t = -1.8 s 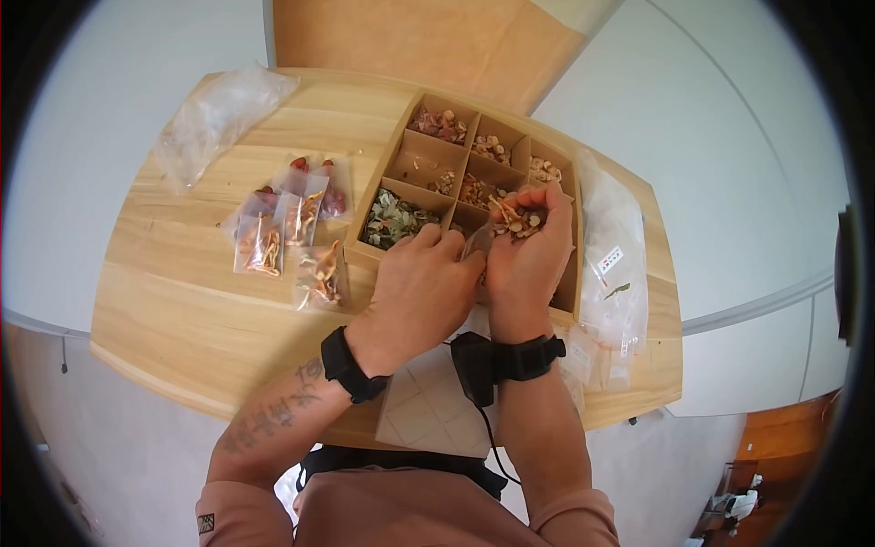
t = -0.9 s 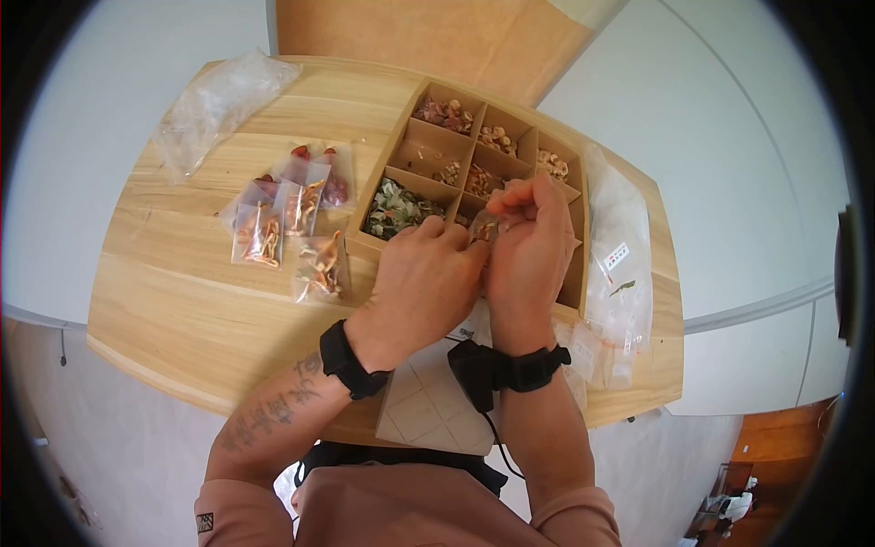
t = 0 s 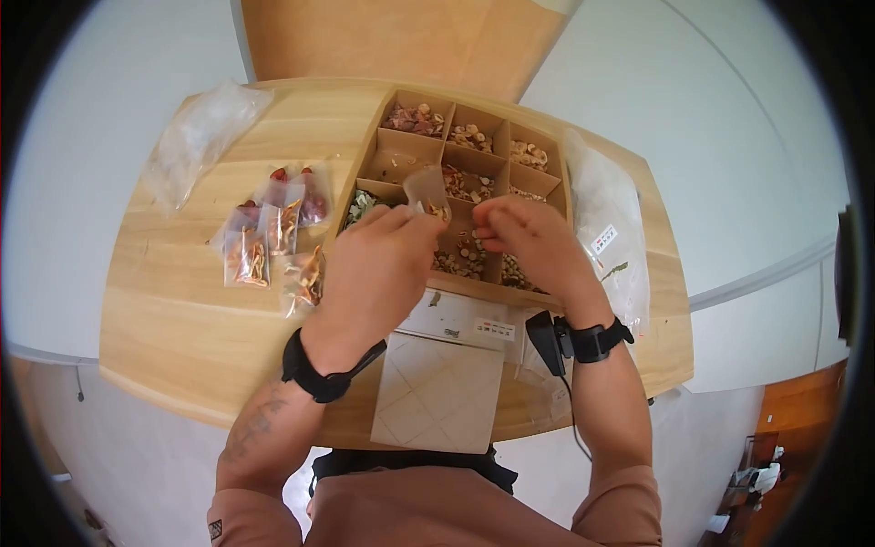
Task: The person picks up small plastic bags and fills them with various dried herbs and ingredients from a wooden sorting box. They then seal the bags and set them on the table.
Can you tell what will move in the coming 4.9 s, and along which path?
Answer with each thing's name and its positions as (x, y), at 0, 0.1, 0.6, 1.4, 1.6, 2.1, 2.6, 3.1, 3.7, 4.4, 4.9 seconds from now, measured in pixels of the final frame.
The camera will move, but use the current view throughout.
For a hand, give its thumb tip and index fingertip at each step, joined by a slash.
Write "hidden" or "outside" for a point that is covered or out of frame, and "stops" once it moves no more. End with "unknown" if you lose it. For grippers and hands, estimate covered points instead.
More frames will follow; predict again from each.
small clear plastic bag of dried herbs: (428, 198) (418, 189) (393, 192) (396, 200) (397, 202) (394, 200) (390, 198) (383, 188) (468, 220) stops
handful of dried root slices: (462, 256) (462, 256) (462, 256) hidden hidden hidden hidden (481, 217) (553, 213) (525, 211) (476, 222)
left hand: (425, 237)/(437, 227) (416, 233)/(428, 220) (392, 236)/(398, 228) (401, 240)/(410, 226) (402, 239)/(410, 229) (402, 238)/(409, 232) (397, 236)/(407, 224) (389, 228)/(398, 216) (454, 245)/(464, 236) (458, 261)/(466, 252) (456, 263)/(462, 253)
right hand: (494, 210)/(480, 215) (473, 226)/(465, 221) (451, 244)/(450, 236) (422, 251)/(422, 252) (421, 252)/(421, 255) (419, 255)/(423, 262) (422, 253)/(431, 264) (463, 184)/(466, 214) (554, 179)/(540, 185) (551, 174)/(528, 178) (544, 173)/(514, 185)

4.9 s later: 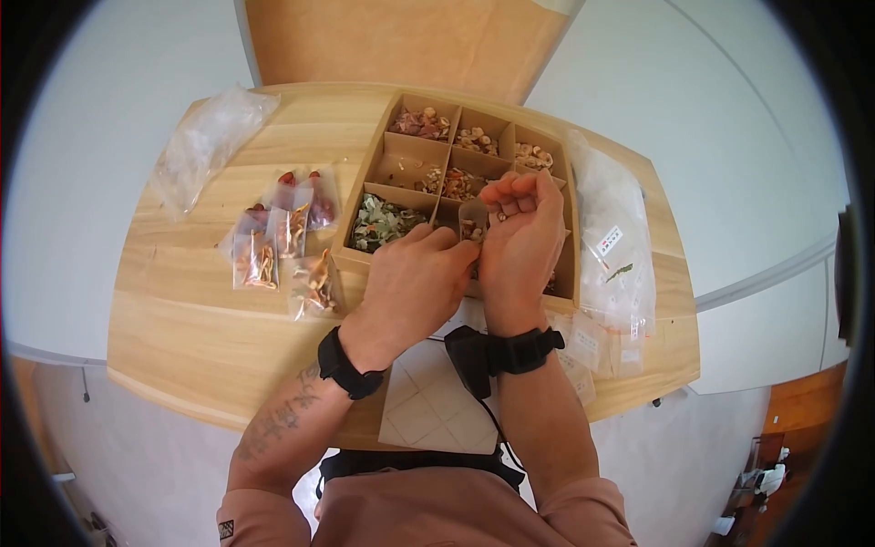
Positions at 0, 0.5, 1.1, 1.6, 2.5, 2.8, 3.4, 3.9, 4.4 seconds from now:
small clear plastic bag of dried herbs: (473, 226) (472, 225) (483, 233) (486, 234) (494, 244) (480, 243) (283, 290) (324, 288) (308, 286)
left hand: (463, 265)/(468, 256) (461, 265)/(469, 255) (461, 264)/(473, 257) (456, 256)/(464, 224) (463, 252)/(467, 234) (446, 251)/(449, 239) (252, 274)/(257, 278) (238, 270)/(240, 246) (215, 274)/(209, 250)
right hand: (548, 176)/(518, 188) (543, 183)/(501, 191) (492, 215)/(486, 199) (501, 214)/(497, 207) (509, 211)/(504, 209) (512, 205)/(504, 204) (579, 235)/(568, 232) (619, 368)/(622, 354) (589, 357)/(596, 335)

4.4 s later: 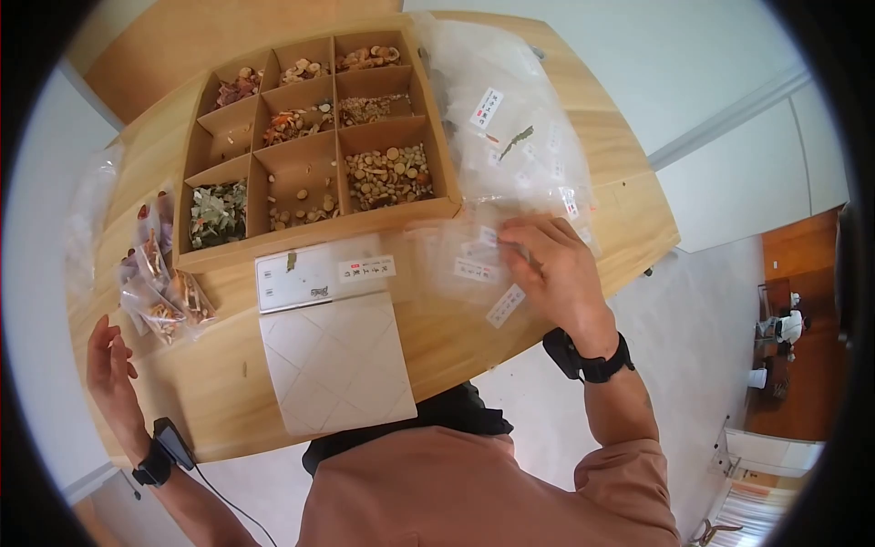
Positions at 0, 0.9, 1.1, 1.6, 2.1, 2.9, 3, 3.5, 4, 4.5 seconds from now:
small empty plastic bag with white label: (492, 242) (496, 230) (505, 222) (444, 259) (369, 275) (346, 272) (317, 241) (298, 246) (295, 258) (305, 284)
left hand: (113, 337)/(106, 317) (227, 285)/(232, 258) (262, 284)/(269, 252) (404, 272)/(419, 209) (345, 249)/(364, 224) (290, 247)/(300, 241) (258, 230)/(269, 230) (239, 238)/(253, 248) (246, 259)/(260, 261) (258, 277)/(265, 272)
right hand: (513, 261)/(511, 230) (508, 249)/(495, 213) (519, 235)/(510, 213) (441, 251)/(431, 270) (377, 271)/(359, 256) (361, 233)/(365, 240) (360, 237)/(359, 245) (347, 255)/(342, 256) (347, 266)/(328, 262) (342, 280)/(337, 280)

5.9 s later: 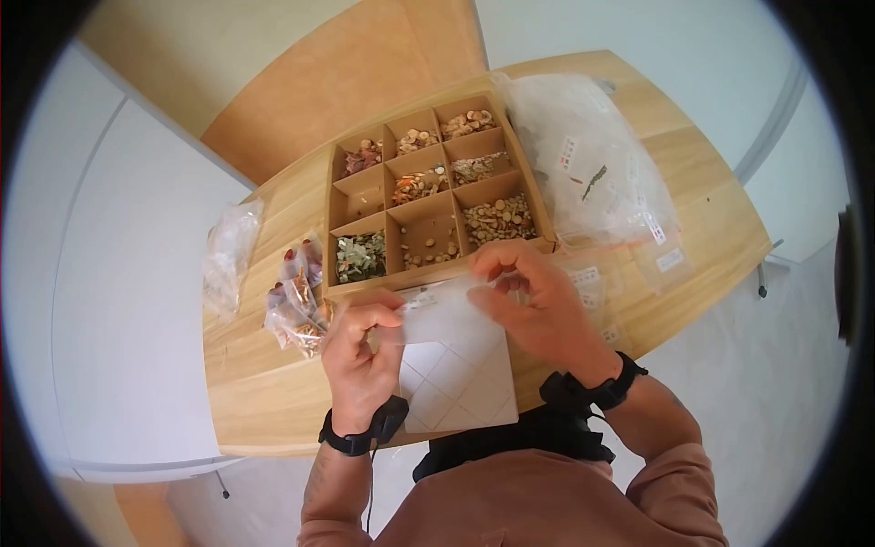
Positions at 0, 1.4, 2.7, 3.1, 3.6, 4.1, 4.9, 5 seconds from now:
small empty plastic bag with white label: (440, 309) (441, 300) (410, 315) (420, 318) (467, 305) (447, 329) (429, 318) (421, 314)
left hand: (398, 319)/(394, 319) (416, 321)/(415, 314) (394, 308)/(398, 278) (392, 312)/(393, 277) (436, 352)/(441, 286) (427, 343)/(432, 274) (419, 332)/(403, 277) (416, 331)/(399, 277)
right hand: (480, 289)/(483, 273) (445, 312)/(434, 259) (445, 329)/(423, 314) (443, 322)/(432, 305) (456, 309)/(445, 291) (435, 338)/(417, 302) (420, 303)/(419, 286) (423, 300)/(424, 284)

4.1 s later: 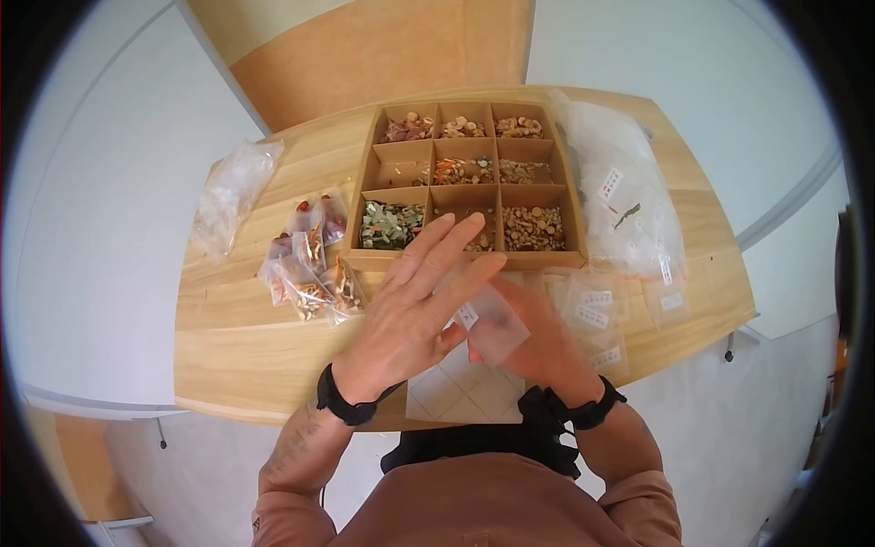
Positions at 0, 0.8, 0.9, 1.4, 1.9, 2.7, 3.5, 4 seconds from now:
small empty plastic bag with white label: (488, 317) (470, 303) (462, 297) (460, 303) (459, 295) (458, 301) (446, 298) (439, 296)
left hand: (456, 328)/(498, 259) (449, 316)/(459, 255) (448, 314)/(453, 254) (448, 311)/(451, 255) (445, 324)/(459, 250) (450, 322)/(459, 250) (450, 316)/(448, 266) (447, 314)/(444, 264)
right hand: (475, 324)/(459, 285) (464, 286)/(466, 268) (467, 284)/(471, 268) (457, 286)/(461, 281) (466, 289)/(471, 282) (471, 298)/(459, 273) (460, 294)/(460, 278) (456, 301)/(461, 295)

